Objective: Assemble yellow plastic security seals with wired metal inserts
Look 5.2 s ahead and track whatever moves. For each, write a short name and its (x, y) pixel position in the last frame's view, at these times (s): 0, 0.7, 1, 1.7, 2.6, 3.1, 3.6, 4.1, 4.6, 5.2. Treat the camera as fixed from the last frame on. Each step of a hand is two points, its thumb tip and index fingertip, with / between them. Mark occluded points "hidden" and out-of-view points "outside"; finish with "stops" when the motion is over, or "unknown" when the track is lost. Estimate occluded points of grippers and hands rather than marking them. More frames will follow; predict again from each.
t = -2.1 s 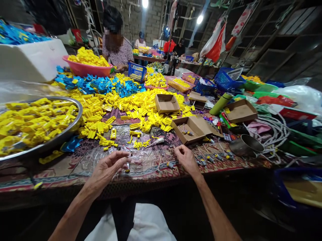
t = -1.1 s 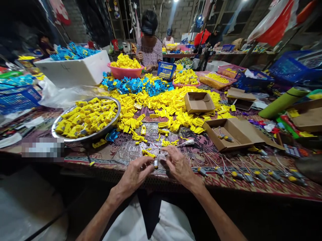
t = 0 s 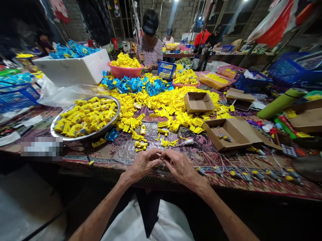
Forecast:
small gray wired motor with yellow cap: hidden (161, 163) (162, 165) (166, 170) (166, 177) (168, 177) (169, 179) (171, 177) (166, 171) (166, 171)
left hand: (164, 162)/(167, 156) (154, 148)/(155, 146) (152, 148)/(152, 145) (154, 152)/(155, 149) (156, 154)/(158, 151) (156, 154)/(158, 150) (157, 155)/(159, 153) (157, 155)/(159, 154) (157, 152)/(156, 153) (157, 152)/(156, 153)
right hand: (165, 160)/(159, 157) (157, 165)/(154, 161) (160, 165)/(157, 161) (163, 157)/(161, 157) (160, 161)/(154, 163) (160, 162)/(155, 165) (160, 164)/(155, 169) (163, 162)/(162, 167) (167, 169)/(165, 167) (166, 172)/(165, 169)

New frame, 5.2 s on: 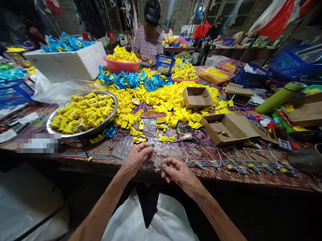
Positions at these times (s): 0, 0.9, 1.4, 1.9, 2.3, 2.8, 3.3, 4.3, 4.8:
left hand: (154, 147)/(154, 148) (154, 148)/(155, 150) (155, 148)/(154, 147) (160, 155)/(160, 149) (162, 162)/(165, 160) (159, 160)/(160, 160) (157, 161)/(158, 164) (157, 161)/(159, 155) (156, 150)/(163, 153)

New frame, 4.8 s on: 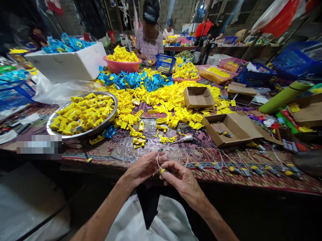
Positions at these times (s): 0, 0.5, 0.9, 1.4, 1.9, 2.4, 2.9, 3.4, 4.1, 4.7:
left hand: (156, 151)/(162, 154) (156, 154)/(159, 154) (154, 155)/(157, 152) (154, 153)/(157, 151) (155, 152)/(157, 154) (154, 152)/(154, 153) (151, 155)/(149, 150) (157, 162)/(154, 157) (155, 157)/(155, 154) (157, 165)/(157, 161)

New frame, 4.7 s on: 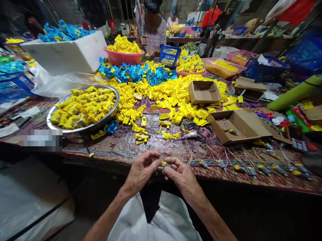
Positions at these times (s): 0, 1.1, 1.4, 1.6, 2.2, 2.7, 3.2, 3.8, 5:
left hand: (161, 161)/(161, 158) (164, 163)/(163, 162) (163, 162)/(164, 162) (163, 162)/(164, 162) (163, 162)/(163, 163) (163, 162)/(161, 156) (165, 163)/(161, 156) (165, 165)/(159, 155) (169, 164)/(163, 154)

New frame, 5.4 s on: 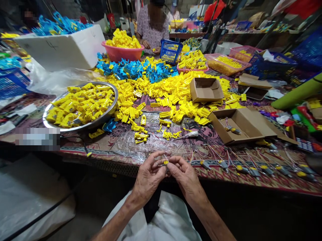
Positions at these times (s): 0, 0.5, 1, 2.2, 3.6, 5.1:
small gray wired motor with yellow cap: (166, 165) (167, 164) (168, 163) (169, 167) (167, 166) (251, 145)
left hand: (168, 166)/(165, 153) (168, 164)/(163, 152) (167, 164)/(162, 151) (155, 151)/(157, 144) (175, 160)/(178, 148) (165, 154)/(159, 135)
right hand: (168, 164)/(168, 162) (172, 164)/(171, 157) (169, 167)/(170, 165) (172, 170)/(169, 163) (168, 164)/(168, 147) (236, 142)/(242, 139)

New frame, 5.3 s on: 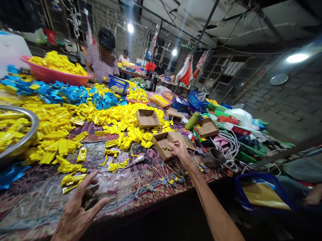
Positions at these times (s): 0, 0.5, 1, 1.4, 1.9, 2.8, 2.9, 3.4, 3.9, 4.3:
small gray wired motor with yellow cap: (170, 148) (169, 149) (168, 150) (169, 150) (169, 149) (169, 147) (169, 147) (167, 148) (171, 146) (167, 159)
left hand: (106, 194)/(97, 172) (105, 191)/(99, 173) (104, 190)/(100, 174) (104, 191)/(101, 175) (104, 191)/(102, 178) (104, 191)/(102, 179) (104, 190)/(103, 179) (103, 190)/(102, 179) (107, 188)/(105, 179) (151, 165)/(148, 159)
right hand: (169, 143)/(171, 143) (162, 138)/(164, 136) (165, 140)/(165, 140) (167, 143)/(168, 139) (161, 146)/(161, 143) (170, 138)/(169, 138) (171, 137)/(170, 138) (170, 137)/(169, 137) (175, 136)/(176, 137) (171, 147)/(171, 147)

